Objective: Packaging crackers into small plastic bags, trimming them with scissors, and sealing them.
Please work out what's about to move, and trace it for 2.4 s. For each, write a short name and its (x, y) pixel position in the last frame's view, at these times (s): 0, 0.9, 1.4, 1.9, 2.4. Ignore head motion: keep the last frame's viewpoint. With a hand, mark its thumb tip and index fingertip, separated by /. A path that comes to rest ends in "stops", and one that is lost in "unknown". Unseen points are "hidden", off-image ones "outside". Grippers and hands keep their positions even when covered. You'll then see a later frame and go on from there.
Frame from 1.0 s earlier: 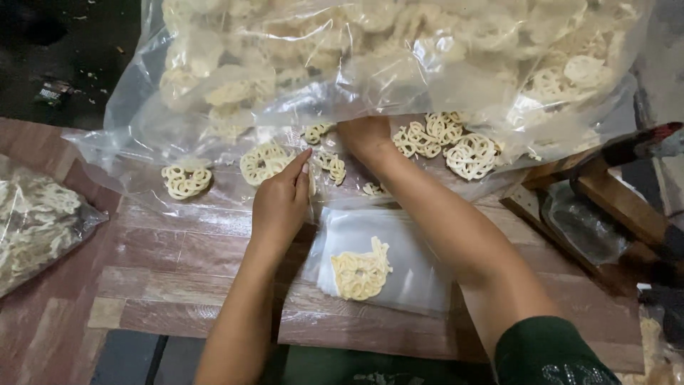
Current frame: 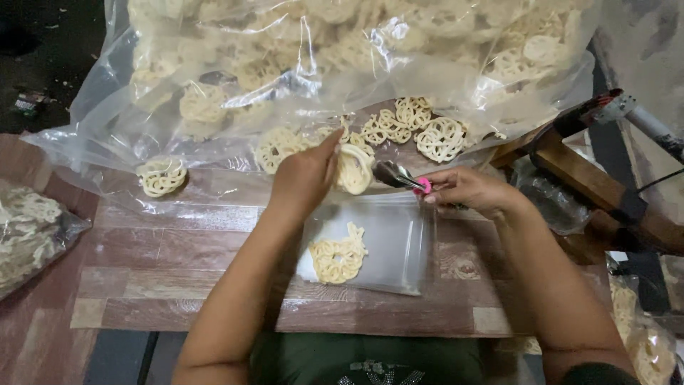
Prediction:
small clear bag of crackers: (354, 168) (375, 140) (437, 186) (475, 219) (507, 229)
metal tongs with pink trim: (408, 181) (477, 223) (525, 255) stops
left hand: (333, 159)/(341, 133) (370, 93)/(378, 61) (449, 153)/(445, 108) (513, 208)/(514, 147) (550, 193)/(562, 182)
right hand: (422, 200)/(410, 181) (456, 238)/(500, 181) (482, 183)/(481, 182) (577, 213)/(557, 163) (560, 209)/(560, 202)

